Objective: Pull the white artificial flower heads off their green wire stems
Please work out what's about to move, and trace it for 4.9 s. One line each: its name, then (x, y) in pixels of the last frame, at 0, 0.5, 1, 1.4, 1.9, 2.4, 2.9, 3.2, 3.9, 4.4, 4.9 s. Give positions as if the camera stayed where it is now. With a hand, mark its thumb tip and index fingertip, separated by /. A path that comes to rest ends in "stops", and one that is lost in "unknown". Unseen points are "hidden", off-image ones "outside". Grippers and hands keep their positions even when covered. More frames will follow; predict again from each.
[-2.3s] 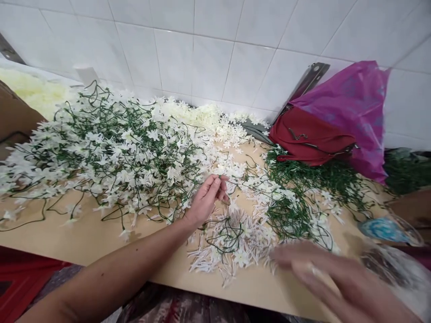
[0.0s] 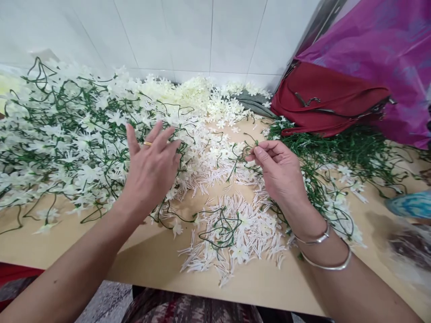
branched green wire stem: (242, 155) (235, 159) (225, 163) (202, 153) (223, 205) (219, 185) (218, 177) (218, 183) (221, 188) (226, 189) (225, 192)
small white flower stamen piece: hidden hidden hidden hidden hidden (245, 159) (237, 162) (241, 157) (243, 155) (236, 161) (237, 158)
left hand: (182, 156)/(191, 145) (230, 173)/(226, 173) (212, 160)/(221, 158) (204, 153)/(206, 141) (230, 194)/(234, 196) (223, 181)/(229, 180) (222, 172)/(225, 169) (226, 168)/(234, 163) (228, 150)/(225, 155) (236, 165)/(232, 167) (239, 165)/(234, 164)
right hand: (253, 149)/(258, 148) (245, 156)/(250, 154) (239, 165)/(239, 164) (274, 148)/(268, 143) (236, 174)/(236, 177) (252, 160)/(250, 160) (243, 160)/(242, 162) (245, 157)/(249, 159) (246, 154)/(248, 159) (236, 163)/(239, 169) (237, 162)/(239, 166)

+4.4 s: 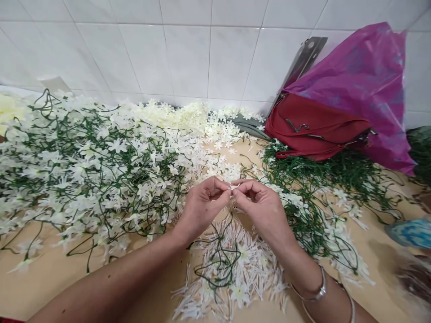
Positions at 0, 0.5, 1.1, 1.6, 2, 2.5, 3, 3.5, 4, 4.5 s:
branched green wire stem: (224, 218) (222, 222) (225, 223) (219, 223) (220, 222) (220, 222) (225, 213) (214, 214) (210, 213) (212, 218)
small white flower stamen piece: (232, 188) (233, 185) (233, 189) (244, 183) (245, 181) (248, 180) (242, 182) (232, 194) (226, 197) (222, 197)
left hand: (233, 192)/(229, 195) (236, 193)/(231, 192) (236, 196)/(230, 191) (221, 196)/(225, 193) (233, 227)/(230, 223) (224, 202)/(224, 203) (227, 214)/(225, 217) (220, 196)/(221, 200) stops
right hand: (233, 191)/(236, 196) (234, 189)/(236, 193) (233, 190)/(241, 188) (242, 183)/(246, 183) (243, 181)/(250, 183) (246, 180)/(252, 181) (239, 183)/(244, 183) (232, 195)/(235, 193) (225, 199)/(230, 196) (221, 198)/(225, 197)

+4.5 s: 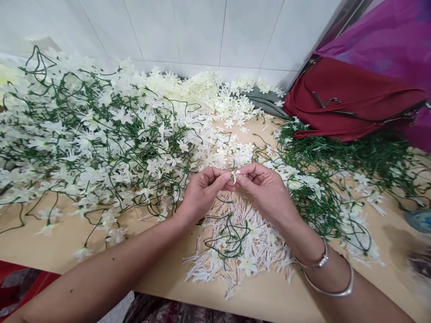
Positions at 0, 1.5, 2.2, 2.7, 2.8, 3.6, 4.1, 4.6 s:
branched green wire stem: (224, 196) (225, 199) (228, 210) (226, 202) (225, 202) hidden hidden (218, 197)
small white flower stamen piece: (235, 176) (233, 178) (237, 177) (258, 163) (257, 162) (259, 159) (260, 159) (264, 161)
left hand: (234, 174)/(232, 181) (233, 179)/(232, 186) (237, 192)/(238, 198) (230, 185)/(234, 182) (229, 184)/(233, 181) (218, 181)/(230, 173) (233, 204)/(233, 198) (225, 178)/(230, 171)
right hand: (234, 176)/(238, 176) (232, 178)/(237, 178) (237, 178)/(234, 178) (262, 166)/(264, 171) (259, 163)/(263, 168) (257, 161)/(264, 160) (260, 158)/(266, 158) (267, 155)/(270, 155)

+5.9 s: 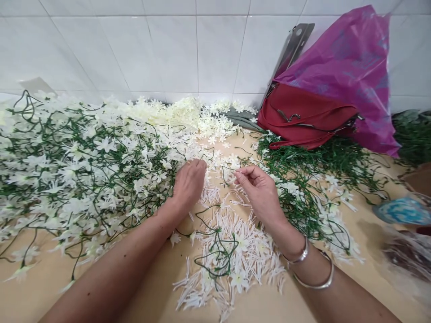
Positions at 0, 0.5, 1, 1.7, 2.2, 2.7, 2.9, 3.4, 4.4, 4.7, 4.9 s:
branched green wire stem: (205, 213) (205, 213) (205, 213) (205, 213) (205, 213) (205, 213) (205, 213) (205, 213) (219, 216) (207, 202) (206, 203)
small white flower stamen piece: (235, 176) (236, 175) (235, 176) (235, 175) (239, 171) (233, 178) (236, 178) (234, 177) (236, 179) (223, 191) (219, 195)
white star-shaped flower head: hidden hidden hidden (219, 163) (228, 170) (230, 176) (234, 175) (233, 176) (235, 179) (222, 191) (217, 195)
left hand: (203, 169)/(204, 172) (203, 172)/(208, 168) (208, 179)/(207, 182) (217, 165)/(216, 161) (225, 171)/(223, 171) (231, 175)/(228, 175) (234, 178)/(232, 175) (235, 180)/(234, 175) (219, 213)/(220, 213) (208, 195)/(211, 192) (208, 195)/(211, 194)
right hand: (236, 174)/(238, 174) (236, 174)/(239, 174) (235, 174)/(238, 174) (236, 172)/(239, 172) (242, 168)/(247, 168) (232, 179)/(240, 180) (233, 177)/(243, 177) (235, 176)/(237, 177) (233, 176)/(238, 175) (222, 189)/(227, 188) (217, 195)/(224, 192)

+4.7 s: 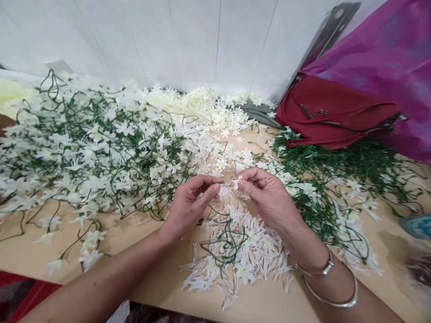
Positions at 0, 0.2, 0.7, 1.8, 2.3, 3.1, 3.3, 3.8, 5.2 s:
small white flower stamen piece: (237, 183) (232, 187) (231, 187) (228, 188) (224, 189) hidden hidden hidden hidden
white star-shaped flower head: (236, 183) (231, 187) (229, 187) (228, 187) (224, 188) hidden hidden hidden hidden
thin green wire stem: hidden hidden hidden hidden hidden (265, 161) (267, 161) (237, 173) (221, 197)
left hand: (221, 186)/(223, 183) (221, 186)/(223, 185) (223, 185)/(221, 188) (223, 188)/(221, 194) (222, 189)/(222, 196) unknown
right hand: (237, 181)/(241, 180) (231, 186)/(237, 184) (231, 185)/(238, 186) (226, 187)/(230, 186) (222, 188)/(226, 191) (270, 163)/(273, 163) (273, 164)/(274, 169) (246, 172)/(245, 175) (239, 180)/(237, 182)

